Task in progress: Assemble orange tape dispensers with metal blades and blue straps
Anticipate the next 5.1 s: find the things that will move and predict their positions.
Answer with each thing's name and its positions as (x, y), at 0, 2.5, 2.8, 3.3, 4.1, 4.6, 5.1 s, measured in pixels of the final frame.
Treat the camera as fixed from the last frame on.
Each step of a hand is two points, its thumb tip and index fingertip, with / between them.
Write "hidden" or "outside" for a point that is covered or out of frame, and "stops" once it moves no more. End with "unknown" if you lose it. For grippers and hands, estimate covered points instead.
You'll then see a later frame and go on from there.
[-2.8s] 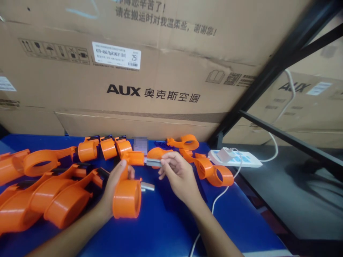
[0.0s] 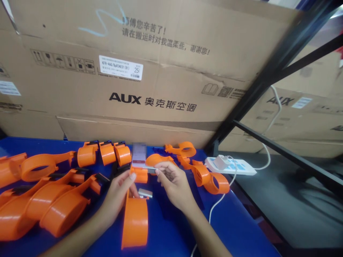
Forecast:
orange tape dispenser: (136, 212) hidden (135, 216) (138, 219) (132, 219) (132, 217) (136, 234)
long metal blade: (144, 167) hidden hidden hidden (139, 197) (139, 197) hidden
black blade holder clip: hidden (153, 168) (146, 173) (142, 175) (133, 174) (133, 174) (144, 191)
right hand: (157, 168)/(156, 166) (157, 172)/(152, 165) (153, 177)/(147, 170) (151, 180)/(144, 175) (155, 186)/(157, 182) (149, 194)/(151, 192) (155, 188)/(154, 191)

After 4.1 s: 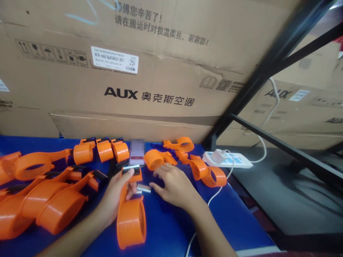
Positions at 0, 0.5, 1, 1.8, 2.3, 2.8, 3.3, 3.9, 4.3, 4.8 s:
orange tape dispenser: (131, 213) (131, 212) (135, 228) (135, 224) stops
black blade holder clip: (131, 170) (131, 170) (143, 186) (140, 182) stops
left hand: (134, 169)/(135, 181) (134, 169)/(133, 179) (148, 184)/(146, 190) (145, 181)/(144, 188) (146, 181)/(146, 187) (146, 181)/(146, 187) (146, 182)/(145, 189) (144, 180)/(143, 187) stops
right hand: (154, 181)/(156, 177) (148, 189)/(150, 187) (154, 183)/(153, 187) (173, 164)/(175, 153) (182, 168)/(178, 161) (180, 170)/(179, 160) (182, 169)/(181, 163) (183, 158)/(180, 156) (153, 171)/(147, 158) (154, 165)/(156, 150)

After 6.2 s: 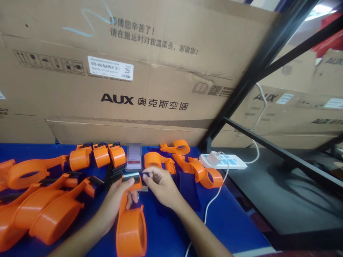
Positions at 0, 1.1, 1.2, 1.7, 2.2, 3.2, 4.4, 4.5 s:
orange tape dispenser: (131, 222) (135, 218) (135, 218) (135, 218) (135, 218) (136, 218) (129, 221) (127, 214)
black blade holder clip: (131, 178) (126, 178) (126, 178) (124, 177) (123, 177) (123, 177) hidden hidden
translucent blue strap: (156, 194) (147, 187) (147, 187) (144, 183) (142, 184) (142, 183) (133, 181) hidden
left hand: (134, 177)/(137, 188) (136, 179)/(134, 176) (135, 179)/(133, 176) (134, 177)/(132, 179) (133, 177)/(132, 179) (134, 177)/(133, 179) (132, 177)/(139, 172) (127, 172)/(138, 174)
right hand: (143, 174)/(143, 175) (141, 184)/(139, 180) (141, 183)/(138, 179) (139, 182)/(137, 178) (140, 183)/(134, 176) (141, 183)/(134, 176) (153, 168)/(150, 172) (158, 169)/(159, 175)

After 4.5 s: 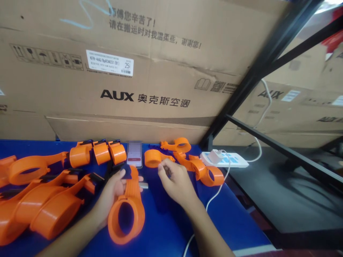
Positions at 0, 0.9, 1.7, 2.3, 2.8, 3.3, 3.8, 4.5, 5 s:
orange tape dispenser: (128, 211) (134, 207) (129, 201) (137, 199) (134, 194) (131, 174) (129, 174) (144, 180) (136, 184)
translucent blue strap: hidden hidden (140, 180) (144, 180) (142, 180) (138, 187) (137, 189) (144, 170) (136, 165)
left hand: (127, 169)/(139, 172) (127, 165)/(142, 174) (124, 163)/(133, 160) (126, 168)/(129, 159) (121, 174)/(121, 159) (128, 179)/(121, 165) (127, 178)/(119, 166) (115, 169)/(125, 159) (126, 168)/(126, 162)
right hand: (159, 166)/(159, 172) (163, 171)/(164, 173) (139, 185)/(133, 172) (141, 182)/(135, 169) (137, 190)/(136, 166) (138, 197)/(136, 171) (137, 199)/(135, 173) (150, 175)/(148, 159) (145, 182)/(139, 162)

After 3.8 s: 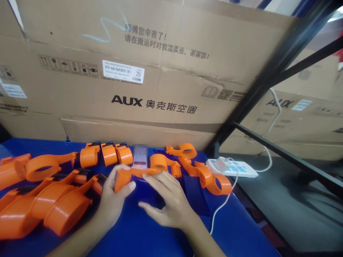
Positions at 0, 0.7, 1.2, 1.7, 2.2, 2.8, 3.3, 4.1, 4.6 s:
orange tape dispenser: (137, 177) (152, 184) (144, 188) (144, 184) (145, 180) (156, 187) (106, 232) (95, 224) (88, 218)
orange tape dispenser: (12, 171) (12, 171) (12, 171) (12, 171) (12, 171) (12, 171) (12, 171) (35, 158) (53, 148)
black blade holder clip: hidden hidden (119, 165) (122, 165) (125, 164) (124, 178) (102, 197) (103, 189) (100, 185)
translucent blue strap: (145, 192) (152, 174) (144, 169) (141, 171) (137, 173) hidden hidden hidden hidden
left hand: (134, 181)/(127, 168) (124, 172)/(133, 162) (133, 171)/(133, 165) unknown
right hand: (144, 202)/(144, 176) (158, 179)/(156, 163) (154, 186)/(147, 166) (165, 177)/(153, 168) (148, 200)/(148, 170) (172, 175)/(162, 174) (102, 246)/(106, 242) (96, 243)/(94, 232) (89, 239)/(92, 223)

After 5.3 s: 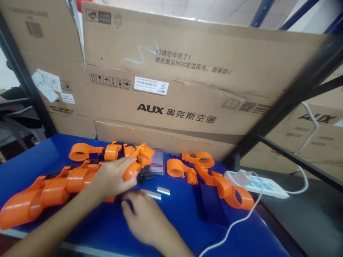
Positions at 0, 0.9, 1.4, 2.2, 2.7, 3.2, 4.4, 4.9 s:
orange tape dispenser: (136, 163) (167, 184) (151, 179) (156, 197) (157, 196) (157, 196) (159, 198) (161, 203)
short metal blade: (163, 191) (165, 190) (166, 190) (177, 168) stops
left hand: (132, 172)/(137, 162) (165, 166)/(169, 168) (148, 161)/(155, 171) (159, 169)/(157, 170) (159, 169)/(157, 170) (160, 169)/(157, 170) (162, 171)/(160, 170) (162, 174)/(160, 171)
right hand: (133, 199)/(130, 205) (175, 155)/(168, 157) (167, 193)/(166, 190) (179, 165)/(176, 168) (178, 166)/(175, 166) (178, 166)/(175, 164) (177, 167)/(175, 167) (174, 169)/(174, 167)

